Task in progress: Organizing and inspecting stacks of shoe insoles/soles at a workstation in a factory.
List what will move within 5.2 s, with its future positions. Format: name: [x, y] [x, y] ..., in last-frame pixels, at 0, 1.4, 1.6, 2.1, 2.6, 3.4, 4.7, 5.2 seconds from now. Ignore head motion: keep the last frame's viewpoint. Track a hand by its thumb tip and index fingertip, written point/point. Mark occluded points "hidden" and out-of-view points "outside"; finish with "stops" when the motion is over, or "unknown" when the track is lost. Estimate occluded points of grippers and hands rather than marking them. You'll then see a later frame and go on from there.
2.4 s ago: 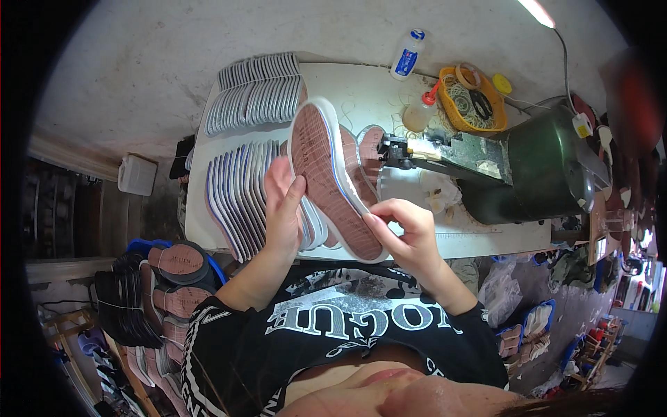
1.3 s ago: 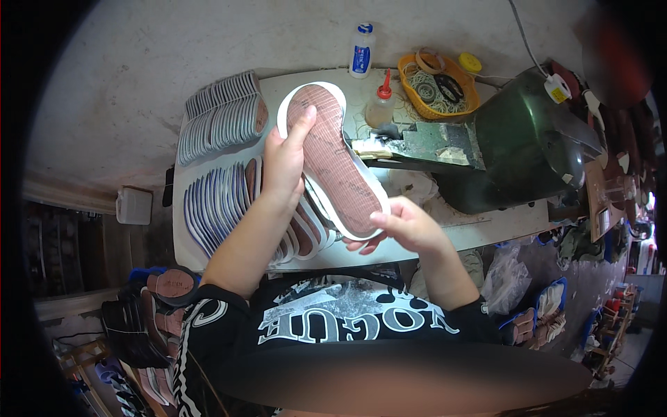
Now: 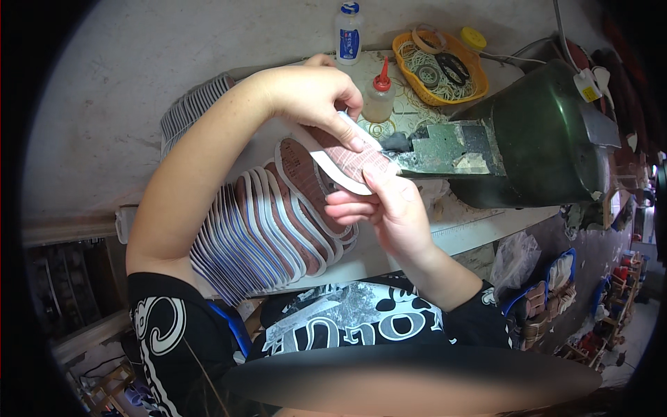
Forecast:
pink insole with silver-white edging: [349, 156] [376, 220] [370, 207] [353, 167] [348, 151] [322, 166] [360, 158] [323, 187]
left hand: [352, 149]/[344, 126] [360, 154]/[342, 191] [363, 135]/[332, 173] [361, 164]/[360, 146] [338, 122]/[312, 79] [343, 153]/[324, 148] [339, 113]/[312, 138] [301, 225]/[286, 202]
right hand: [376, 167]/[343, 179] [385, 212]/[369, 217] [386, 251]/[371, 249] [381, 175]/[360, 180] [365, 183]/[344, 183] [376, 159]/[351, 162] [387, 182]/[373, 197] [331, 232]/[337, 209]

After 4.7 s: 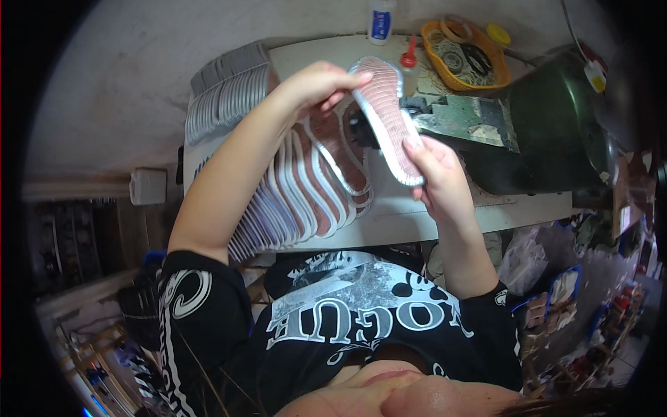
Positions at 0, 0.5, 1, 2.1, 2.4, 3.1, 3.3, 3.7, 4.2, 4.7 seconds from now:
pink insole with silver-white edging: [388, 120] [348, 148] [349, 132] [349, 132] [349, 132] hidden hidden hidden hidden hidden
pink insole with silver-white edging: hidden hidden hidden [315, 177] [318, 171] [356, 177] [358, 170] [367, 161] [390, 142] [384, 111]
left hand: [372, 77]/[345, 97] [320, 185]/[309, 160] [303, 195]/[300, 167] [309, 186]/[296, 167] [325, 191]/[313, 165] [341, 138]/[357, 116] [350, 137]/[363, 114] [356, 116]/[361, 105] [383, 93]/[382, 86] [394, 67]/[389, 33]
right hand: [411, 140]/[396, 154] [349, 193]/[358, 171] [328, 197]/[338, 177] [320, 190]/[325, 189] [355, 203]/[347, 194] [398, 165]/[361, 153] [386, 166]/[363, 159] [422, 150]/[385, 172] [405, 204]/[389, 213] [392, 149]/[371, 163]

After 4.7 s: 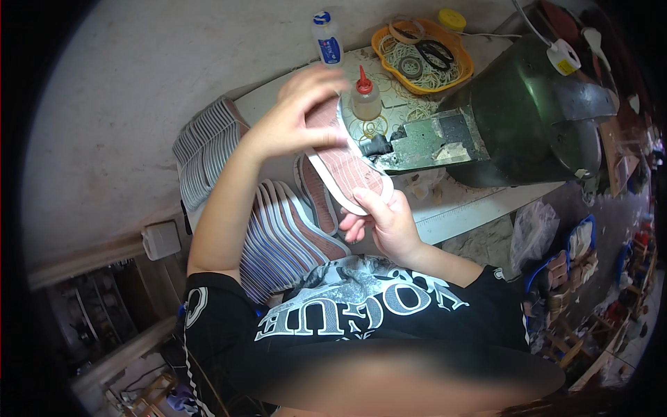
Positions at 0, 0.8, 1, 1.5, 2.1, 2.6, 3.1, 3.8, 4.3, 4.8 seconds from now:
pink insole with silver-white edging: [344, 158] [317, 178] [313, 181] [309, 218] [366, 213] [352, 173] [345, 171] [331, 166] [307, 190] [356, 200]
left hand: [341, 112]/[328, 71] [340, 163]/[323, 154] [340, 164]/[323, 157] [342, 174]/[335, 185] [350, 158]/[339, 189] [342, 141]/[336, 145] [343, 158]/[336, 147] [332, 160]/[317, 138] [333, 169]/[309, 169] [355, 172]/[334, 203]
right hand: [361, 192]/[346, 207] [359, 165]/[337, 186] [357, 172]/[338, 184] [367, 172]/[351, 184] [371, 250]/[360, 237] [365, 196]/[354, 190] [353, 225]/[345, 228] [361, 173]/[340, 185] [362, 164]/[345, 179] [354, 212]/[352, 199]

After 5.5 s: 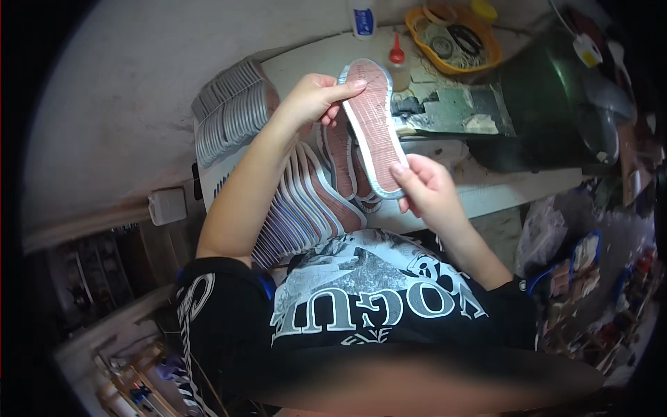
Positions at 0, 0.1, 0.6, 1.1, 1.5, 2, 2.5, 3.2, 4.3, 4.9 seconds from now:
pink insole with silver-white edging: [373, 127] [347, 138] [334, 153] [334, 153] hidden hidden hidden hidden hidden hidden
pink insole with silver-white edging: hidden hidden hidden [324, 178] [328, 196] [358, 191] [362, 144] [379, 125] [360, 133] [355, 189]
left hand: [363, 89]/[347, 107] [334, 101]/[321, 115] [323, 191]/[286, 160] [317, 197]/[291, 167] [302, 179]/[292, 159] [353, 153]/[349, 120] [347, 99]/[341, 88] [365, 74]/[366, 79] [377, 121]/[358, 116] [380, 119]/[362, 144]
right hand: [390, 174]/[385, 183] [363, 195]/[365, 200] [337, 200]/[350, 189] [341, 204]/[344, 188] [341, 223]/[348, 213] [372, 188]/[357, 182] [402, 180]/[388, 190] [401, 168]/[379, 180] [399, 124]/[376, 135] [397, 124]/[382, 134]

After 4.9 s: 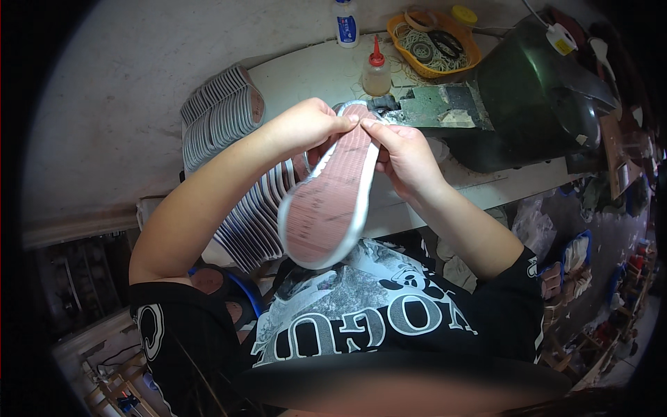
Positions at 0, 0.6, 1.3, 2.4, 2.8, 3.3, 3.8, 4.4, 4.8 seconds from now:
pink insole with silver-white edging: [331, 188] [371, 151] [351, 125] [320, 159] [372, 168] [364, 139] [313, 166] stops
pink insole with silver-white edging: hidden hidden hidden hidden hidden hidden hidden [301, 205] [292, 220]
left hand: [355, 118]/[338, 144] [357, 102]/[327, 129] [349, 111]/[341, 114] [337, 131]/[323, 132] [361, 142]/[348, 167] [352, 114]/[338, 131] [274, 177]/[243, 158] [288, 203]/[260, 176] [268, 209]/[252, 185]
right hand: [371, 121]/[357, 133] [381, 179]/[368, 174] [357, 172]/[344, 179] [370, 122]/[354, 134] [377, 172]/[373, 170] [395, 171]/[384, 182] [339, 197]/[350, 186] [307, 216]/[317, 228] [340, 255]/[347, 254]

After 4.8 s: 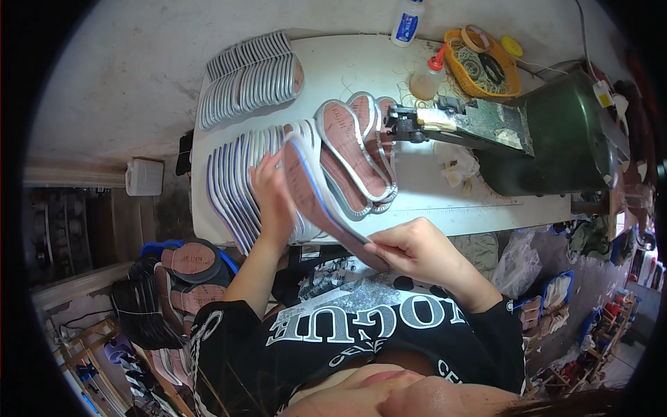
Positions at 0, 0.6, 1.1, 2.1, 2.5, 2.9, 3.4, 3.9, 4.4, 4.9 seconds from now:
pink insole with silver-white edging: [323, 203] [347, 214] [365, 171] [418, 114] [416, 117] [403, 116] [367, 146] [421, 175] [422, 141] [416, 119]
left hand: [293, 186]/[280, 156] [331, 194]/[339, 171] [350, 132]/[351, 116] [410, 59]/[399, 65] [420, 113]/[416, 98] [415, 110]/[404, 98] [417, 118]/[395, 126] [426, 114]/[401, 141] [422, 85]/[382, 110] [425, 110]/[414, 106]
right hand: [374, 251]/[379, 251] [351, 243]/[349, 243] [387, 201]/[383, 215] [442, 153]/[415, 162] [437, 125]/[406, 130] [446, 121]/[408, 128] [444, 119]/[415, 126] [438, 139]/[417, 141] [434, 160]/[416, 154] [413, 172]/[394, 177]

